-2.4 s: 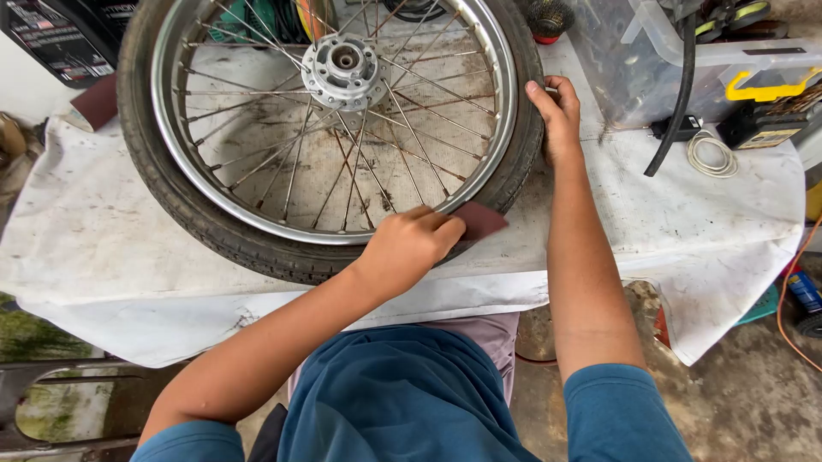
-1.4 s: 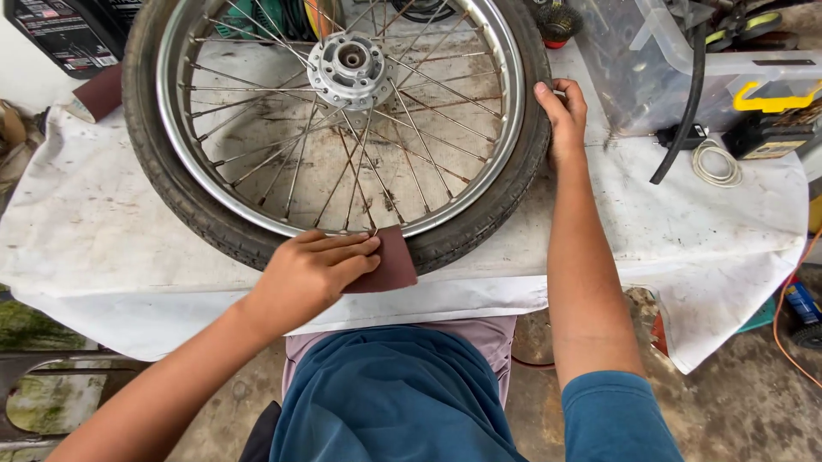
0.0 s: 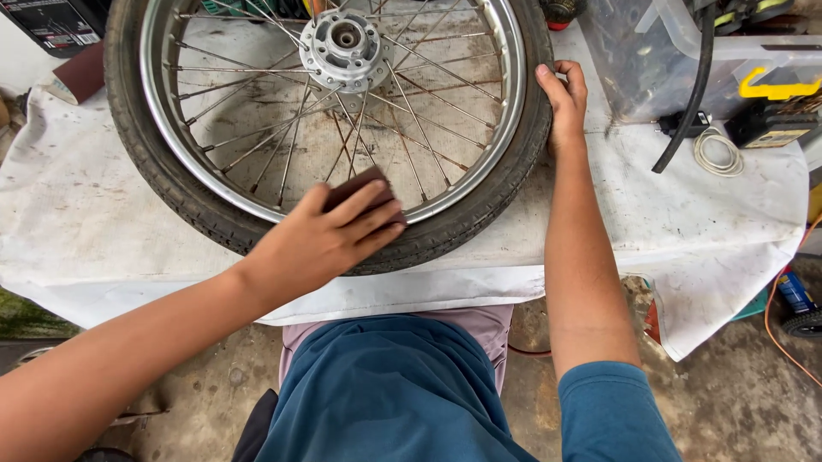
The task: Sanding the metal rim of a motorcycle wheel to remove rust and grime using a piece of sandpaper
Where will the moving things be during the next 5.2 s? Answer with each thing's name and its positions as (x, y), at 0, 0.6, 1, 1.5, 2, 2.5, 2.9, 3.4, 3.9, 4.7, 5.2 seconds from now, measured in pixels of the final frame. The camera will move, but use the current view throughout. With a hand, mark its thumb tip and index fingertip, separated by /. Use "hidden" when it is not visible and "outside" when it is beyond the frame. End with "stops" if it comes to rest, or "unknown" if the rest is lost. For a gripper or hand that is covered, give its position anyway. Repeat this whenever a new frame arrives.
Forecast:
maroon sandpaper piece: (365, 200) (414, 187) (407, 184) (408, 183) (408, 183) (416, 180) (365, 199) (345, 204) (329, 219) (406, 193) (359, 207)
left hand: (357, 244)/(402, 224) (393, 236)/(438, 214) (392, 233)/(440, 210) (397, 231)/(440, 209) (400, 232)/(442, 209) (404, 224)/(450, 205) (356, 246)/(402, 224) (337, 252)/(387, 227) (309, 249)/(367, 232) (397, 219)/(447, 207) (351, 239)/(405, 226)

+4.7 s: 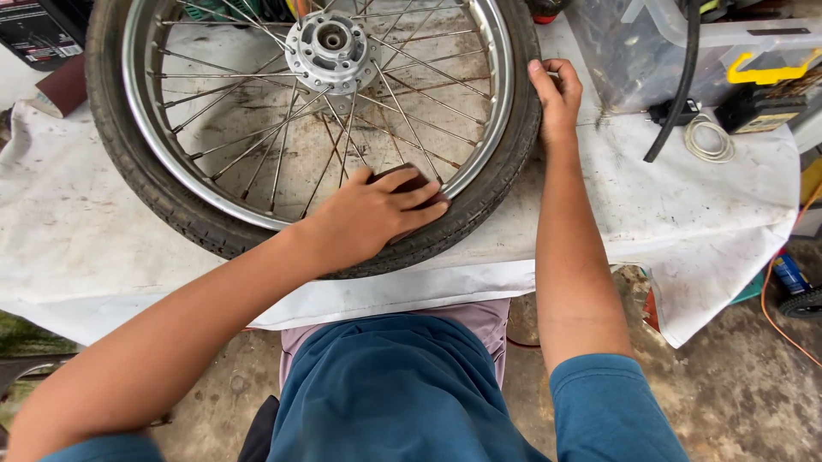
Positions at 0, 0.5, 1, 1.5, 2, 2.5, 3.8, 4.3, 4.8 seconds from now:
maroon sandpaper piece: (403, 193) (358, 208) (279, 225) (307, 215) (327, 212) (438, 161) (465, 134) (430, 170) (467, 111)
left hand: (396, 219)/(445, 205) (350, 240)/(404, 226) (247, 256)/(318, 236) (289, 254)/(349, 236) (319, 252)/(369, 230) (434, 195)/(478, 177) (464, 190)/(487, 158) (431, 223)/(463, 190) (443, 132)/(488, 73)

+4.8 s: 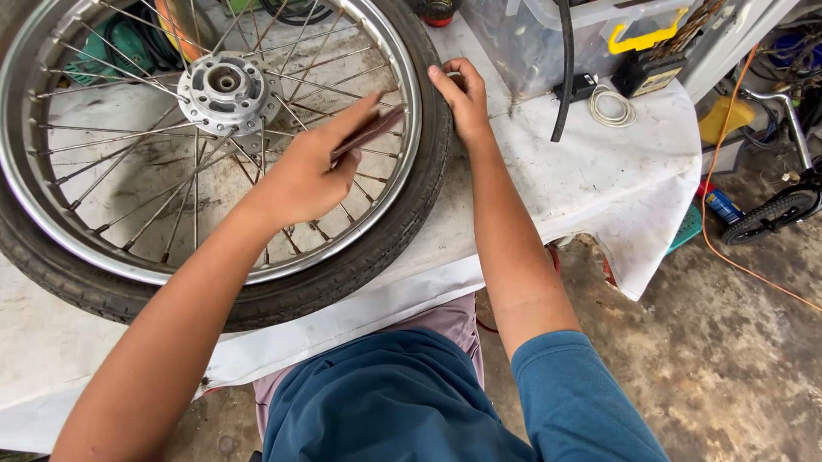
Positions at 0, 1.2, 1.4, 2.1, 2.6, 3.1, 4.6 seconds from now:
maroon sandpaper piece: (367, 132) (383, 189) (400, 167) (422, 131) (399, 163) (389, 174) (400, 156)
left hand: (349, 157)/(377, 93) (366, 226)/(391, 188) (386, 203)/(405, 166) (403, 162)/(425, 128) (387, 196)/(406, 159) (379, 211)/(390, 173) (394, 191)/(403, 151)

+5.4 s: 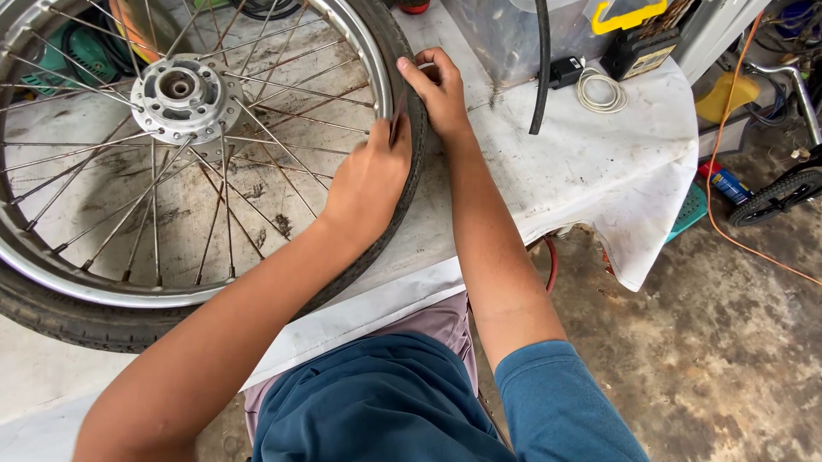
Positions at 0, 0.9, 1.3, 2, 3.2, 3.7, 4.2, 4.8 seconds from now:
maroon sandpaper piece: (396, 121) (232, 195) (372, 243) (371, 73) (399, 127) (402, 153) (410, 137) (410, 161)
spoked motorcycle wheel with tire: (180, 98) (166, 117) (138, 116) (113, 120) (99, 116) (94, 117) (95, 117) (102, 114)
left hand: (373, 166)/(401, 114) (266, 229)/(229, 164) (362, 293)/(342, 228) (304, 300)/(282, 242) (339, 182)/(341, 115) (345, 191)/(348, 148) stops
right hand: (401, 60)/(411, 70) (394, 81)/(405, 79) (350, 284)/(356, 246) (361, 90)/(386, 69) (382, 139)/(418, 110) (384, 152)/(415, 140) (389, 127)/(421, 125) (390, 147)/(426, 150)

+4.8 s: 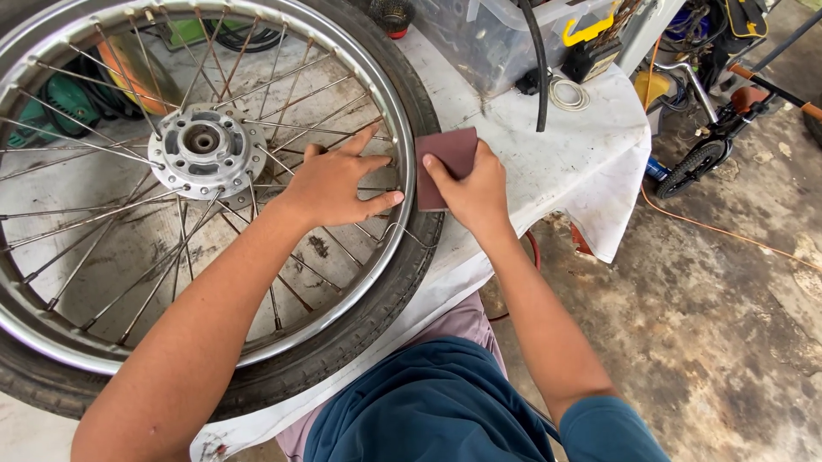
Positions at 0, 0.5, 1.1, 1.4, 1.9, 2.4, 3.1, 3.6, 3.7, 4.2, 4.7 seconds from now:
maroon sandpaper piece: (444, 167) (441, 153) (444, 168) (444, 180) (442, 158) (441, 150) (446, 161) (447, 164) (447, 166) (446, 165) (430, 164)
left hand: (401, 199)/(388, 163) (401, 199)/(388, 163) (402, 198)/(387, 161) (401, 196)/(386, 162) (400, 196)/(387, 162) (401, 200)/(387, 161) (400, 201)/(388, 162) (399, 201)/(389, 162) (398, 201)/(388, 162) (401, 198)/(387, 162) (437, 154)/(426, 135)
right hand: (428, 156)/(454, 155) (425, 144)/(450, 145) (427, 156)/(450, 158) (428, 172)/(453, 171) (425, 150)/(451, 149) (443, 145)/(453, 146) (439, 154)/(449, 148) (440, 154)/(447, 155) (439, 158)/(447, 158) (444, 152)/(452, 154) (432, 154)/(425, 154)

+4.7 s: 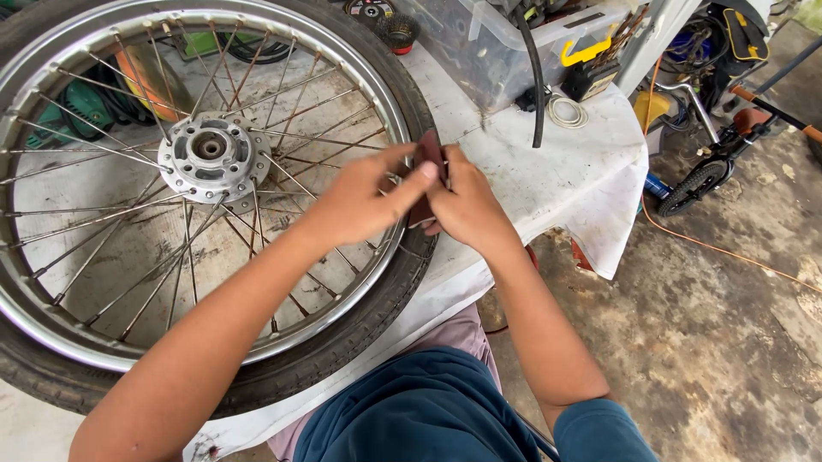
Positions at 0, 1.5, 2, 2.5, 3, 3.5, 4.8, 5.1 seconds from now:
maroon sandpaper piece: (426, 177) (416, 147) (400, 190) (392, 130) (400, 190) (391, 134) (371, 78) (370, 80)
spoked motorcycle wheel with tire: (212, 155) (224, 151) (229, 150) (223, 154) (230, 147) (226, 130) (231, 116) (233, 114)
left hand: (431, 168)/(424, 149) (413, 166)/(408, 145) (407, 237)/(407, 203) (408, 154)/(398, 125) (411, 249)/(421, 199) (401, 167)/(414, 139) (393, 104)/(392, 72) (399, 116)/(393, 81)
right hand: (428, 167)/(423, 167) (392, 219)/(428, 126) (387, 287)/(426, 192) (382, 224)/(423, 123) (414, 259)/(433, 167) (437, 30)/(419, 44) (395, 49)/(386, 64) (394, 48)/(387, 64)

